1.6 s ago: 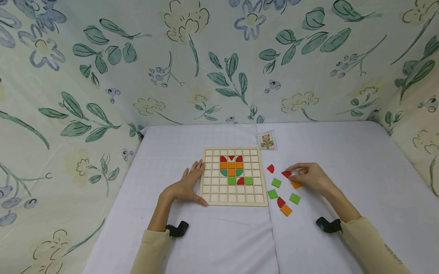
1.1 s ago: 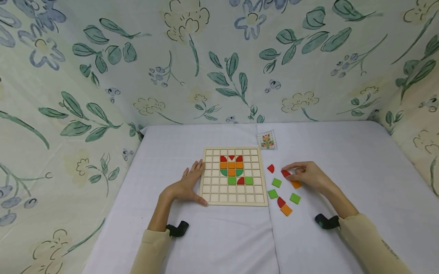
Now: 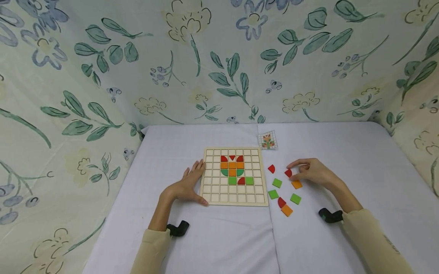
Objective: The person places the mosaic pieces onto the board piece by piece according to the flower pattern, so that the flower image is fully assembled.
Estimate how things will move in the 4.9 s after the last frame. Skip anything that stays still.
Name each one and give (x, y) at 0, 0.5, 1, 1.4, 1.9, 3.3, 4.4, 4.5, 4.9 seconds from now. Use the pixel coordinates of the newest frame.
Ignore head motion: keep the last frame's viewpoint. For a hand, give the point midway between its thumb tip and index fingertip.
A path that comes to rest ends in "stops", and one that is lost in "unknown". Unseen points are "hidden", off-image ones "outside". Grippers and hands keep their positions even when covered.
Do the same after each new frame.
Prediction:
red quarter-circle tile: (288, 173) (288, 176) (287, 176) (288, 176) (288, 176) (252, 188) stops
right hand: (292, 174) (291, 176) (290, 176) (290, 176) (290, 176) (254, 191) stops

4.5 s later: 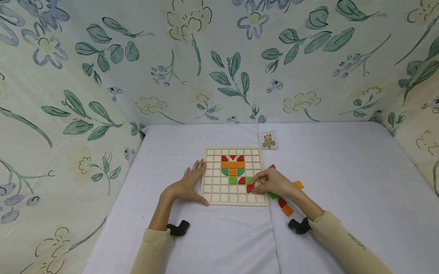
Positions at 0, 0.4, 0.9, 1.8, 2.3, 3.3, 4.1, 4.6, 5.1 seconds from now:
orange square tile: (299, 185) (299, 185) (298, 185) (297, 184) (296, 183) (291, 179) (246, 187) (242, 188) (242, 188)
right hand: (254, 189) (254, 189) (272, 181) (302, 183) (303, 185) (298, 180) (252, 189) (248, 190) (247, 190)

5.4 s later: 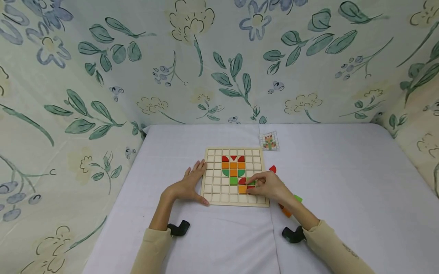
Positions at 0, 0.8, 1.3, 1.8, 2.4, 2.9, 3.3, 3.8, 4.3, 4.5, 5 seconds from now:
green square tile: (279, 184) (279, 184) (279, 184) (277, 183) (277, 183) (276, 182) (276, 181) (261, 182) (240, 189) (236, 190) (235, 190)
right hand: (250, 189) (285, 180) (285, 186) (284, 184) (284, 185) (283, 185) (283, 182) (267, 182) (245, 192) (242, 192) (241, 192)

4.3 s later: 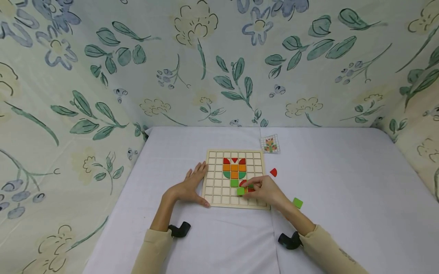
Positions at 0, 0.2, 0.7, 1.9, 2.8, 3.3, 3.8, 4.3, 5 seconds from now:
green square tile: (298, 202) (298, 202) (298, 202) hidden (297, 202) (297, 197) (296, 196) (293, 194) (273, 187)
right hand: (246, 194) (243, 194) (242, 193) (259, 188) (302, 202) (301, 199) (303, 198) (300, 196) (280, 190)

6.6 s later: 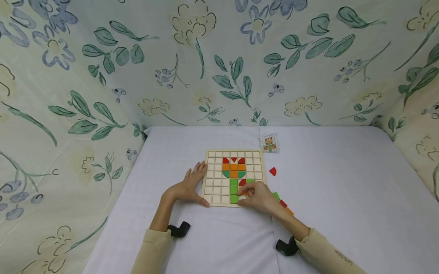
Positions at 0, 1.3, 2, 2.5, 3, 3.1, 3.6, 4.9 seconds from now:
red quarter-circle tile: (283, 203) (283, 203) (282, 202) (279, 186) stops
orange square tile: (289, 211) (289, 211) (287, 208) (282, 192) stops
right hand: (241, 201) (290, 206) (290, 206) (287, 190) (286, 180) (286, 178) (279, 173) (277, 173)

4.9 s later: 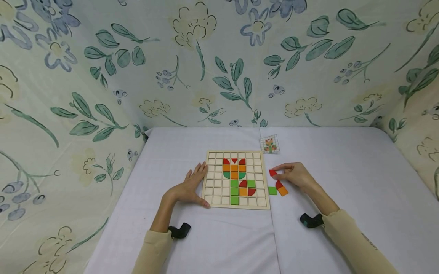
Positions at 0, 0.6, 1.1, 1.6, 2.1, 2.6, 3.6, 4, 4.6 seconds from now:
red quarter-circle tile: (273, 173) (272, 172) (272, 172) (263, 170) (236, 178) (228, 182) stops
right hand: (278, 174) (277, 173) (275, 173) (266, 172) (238, 180) (229, 185) stops

